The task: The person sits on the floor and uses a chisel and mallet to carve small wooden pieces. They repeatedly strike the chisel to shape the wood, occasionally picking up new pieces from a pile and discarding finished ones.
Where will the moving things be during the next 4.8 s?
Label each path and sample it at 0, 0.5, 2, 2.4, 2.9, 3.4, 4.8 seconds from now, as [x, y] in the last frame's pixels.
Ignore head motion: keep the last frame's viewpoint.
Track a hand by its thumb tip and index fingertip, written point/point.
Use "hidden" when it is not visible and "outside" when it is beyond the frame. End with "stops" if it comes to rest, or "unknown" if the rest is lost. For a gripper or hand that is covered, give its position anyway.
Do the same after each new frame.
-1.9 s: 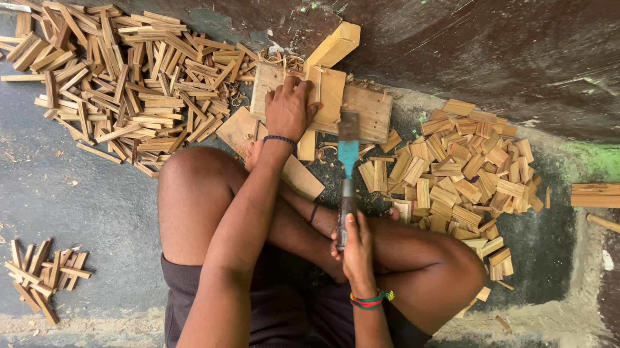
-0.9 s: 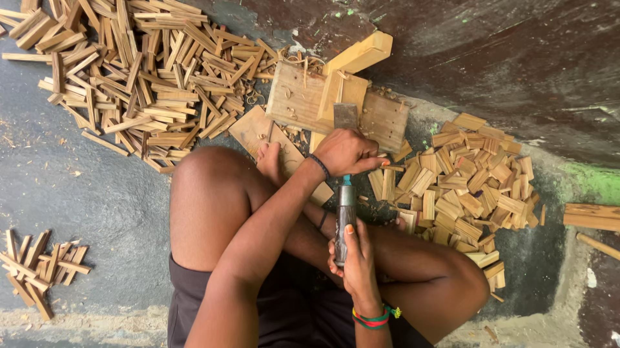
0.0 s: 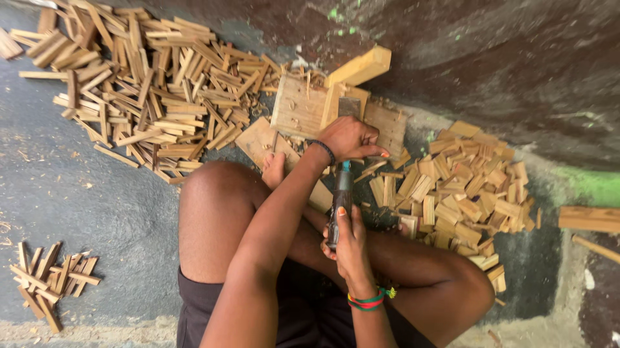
chisel with teal blade and dark handle: [345, 170] [342, 165] [383, 200] [379, 204] [368, 200] [368, 199] [371, 188]
thin wooden strip: hidden hidden [343, 100] [269, 154] [119, 233] outside outside
left hand: [385, 155]/[362, 147] [383, 150]/[369, 142] [334, 118]/[331, 114] [260, 192]/[256, 181] [9, 346]/outside [51, 291]/[27, 296] [163, 55]/[142, 47]
right hand: [342, 208]/[336, 210] [345, 201]/[334, 203] [380, 228]/[372, 228] [377, 232]/[370, 232] [366, 226]/[363, 225] [363, 226]/[360, 226] [360, 221]/[360, 221]

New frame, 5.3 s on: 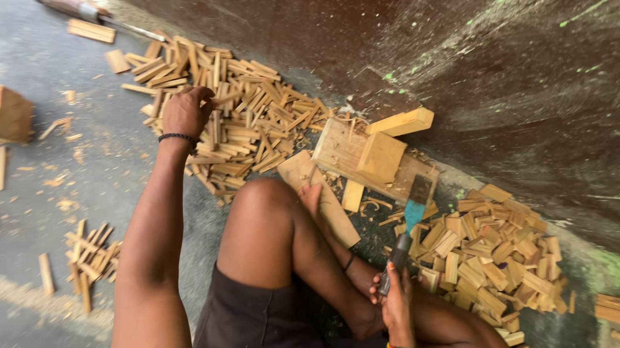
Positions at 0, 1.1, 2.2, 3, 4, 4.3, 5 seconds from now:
chisel with teal blade and dark handle: [407, 234] [404, 233] [408, 235] [414, 242] [387, 242] [388, 241] [380, 238]
left hand: [214, 101]/[211, 96] [256, 91]/[245, 95] [381, 160]/[370, 152] [404, 143]/[384, 131] [423, 243]/[407, 234] [424, 241]/[409, 232] [419, 231]/[396, 224]
right hand: [391, 264]/[390, 263] [389, 265]/[388, 265] [389, 267]/[386, 268] [393, 275]/[395, 270] [391, 280]/[375, 284] [394, 280]/[376, 284] [378, 272]/[366, 273]

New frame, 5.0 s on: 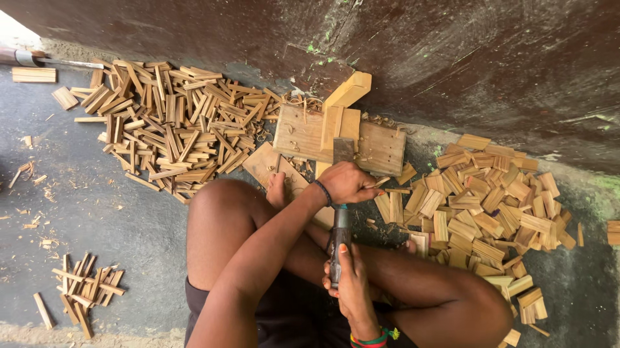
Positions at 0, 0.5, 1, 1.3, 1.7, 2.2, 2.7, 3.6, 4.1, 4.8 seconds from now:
chisel with teal blade and dark handle: [341, 210] [337, 203] [341, 171] [340, 175] [351, 197] [349, 211] [349, 209] [349, 190] [345, 184] [344, 175]
left hand: [379, 195]/[356, 192] [373, 190]/[359, 187] [378, 154]/[364, 157] [382, 163]/[364, 156] [389, 195]/[374, 185] [383, 200]/[370, 196] [383, 193]/[363, 193] [381, 176]/[368, 176] [379, 169]/[359, 169] [375, 156]/[366, 158]
right hand: [343, 245]/[334, 248] [337, 240]/[330, 242] [338, 201]/[332, 208] [332, 210]/[331, 214] [340, 241]/[342, 236] [357, 248]/[344, 249] [351, 245]/[343, 249] [343, 227]/[341, 234] [341, 215]/[339, 223] [336, 208]/[334, 215]

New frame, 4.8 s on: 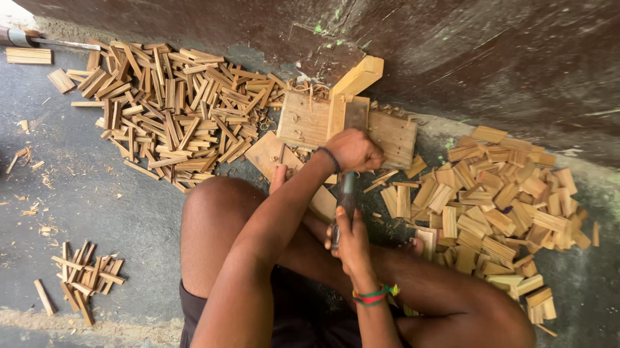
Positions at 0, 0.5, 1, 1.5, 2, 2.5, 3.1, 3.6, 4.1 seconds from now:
chisel with teal blade and dark handle: [349, 175] [352, 169] [352, 196] [349, 185] [346, 173] [349, 171] [367, 174] [374, 199] [373, 198]
left hand: [380, 156]/[371, 158] [387, 156]/[374, 157] [385, 186]/[374, 183] [382, 167]/[363, 168] [381, 154]/[363, 156] [386, 153]/[372, 153] [345, 141]/[338, 119] [344, 143]/[343, 121] [345, 135]/[336, 111]
right hand: [339, 208]/[338, 215] [350, 205]/[344, 210] [353, 234]/[346, 238] [345, 221]/[341, 227] [341, 207]/[340, 213] [351, 201]/[344, 210] [374, 208]/[359, 213] [361, 232]/[361, 233] [358, 235]/[360, 231]

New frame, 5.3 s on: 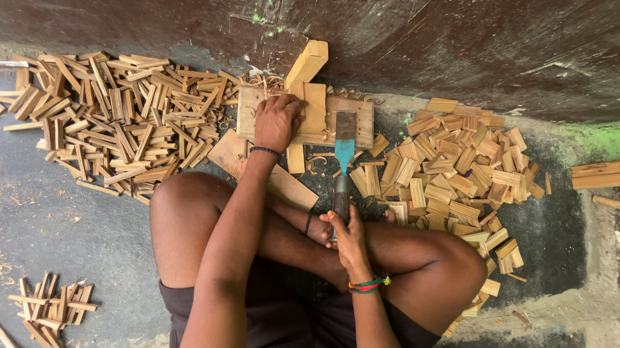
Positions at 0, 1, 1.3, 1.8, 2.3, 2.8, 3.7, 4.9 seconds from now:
chisel with teal blade and dark handle: [343, 175] [329, 191] [328, 190] [323, 188] [318, 185] [312, 149] [336, 179] [324, 185]
left hand: [302, 117]/[304, 103] [359, 179]/[343, 177] [358, 176]/[342, 175] [355, 171]/[338, 172] [351, 168]/[339, 168] [341, 138]/[334, 141] [373, 167]/[354, 162] [355, 165]/[336, 165]
right hand: [330, 213]/[335, 204] [343, 227]/[343, 205] [341, 225]/[342, 204] [328, 225]/[333, 204] [321, 221]/[330, 201] [314, 186]/[323, 166] [342, 216]/[348, 192] [335, 220]/[339, 198]

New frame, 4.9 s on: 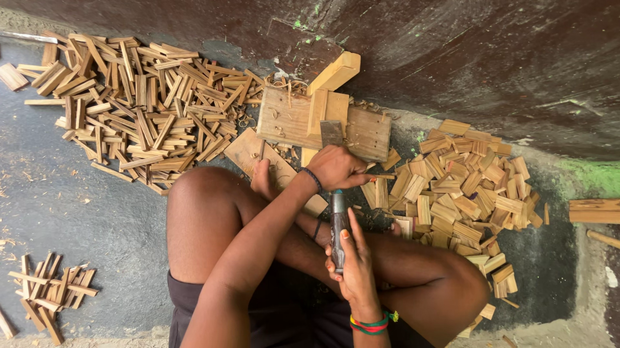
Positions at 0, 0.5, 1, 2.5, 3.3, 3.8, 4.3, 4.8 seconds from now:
chisel with teal blade and dark handle: [337, 195] [334, 186] [331, 167] [355, 187] [359, 190] [356, 193] [355, 195] [376, 196]
left hand: [370, 180]/[350, 177] [369, 167]/[346, 169] [366, 147]/[347, 148] [320, 147]/[313, 111] [329, 137]/[322, 109] [326, 136]/[319, 108] [324, 126]/[317, 108] [364, 150]/[352, 107]
right hand: [345, 231]/[349, 210] [335, 222]/[344, 201] [328, 201]/[341, 182] [357, 219]/[363, 202] [359, 222]/[367, 204] [357, 226]/[364, 208] [355, 228]/[363, 209] [375, 231]/[382, 213]

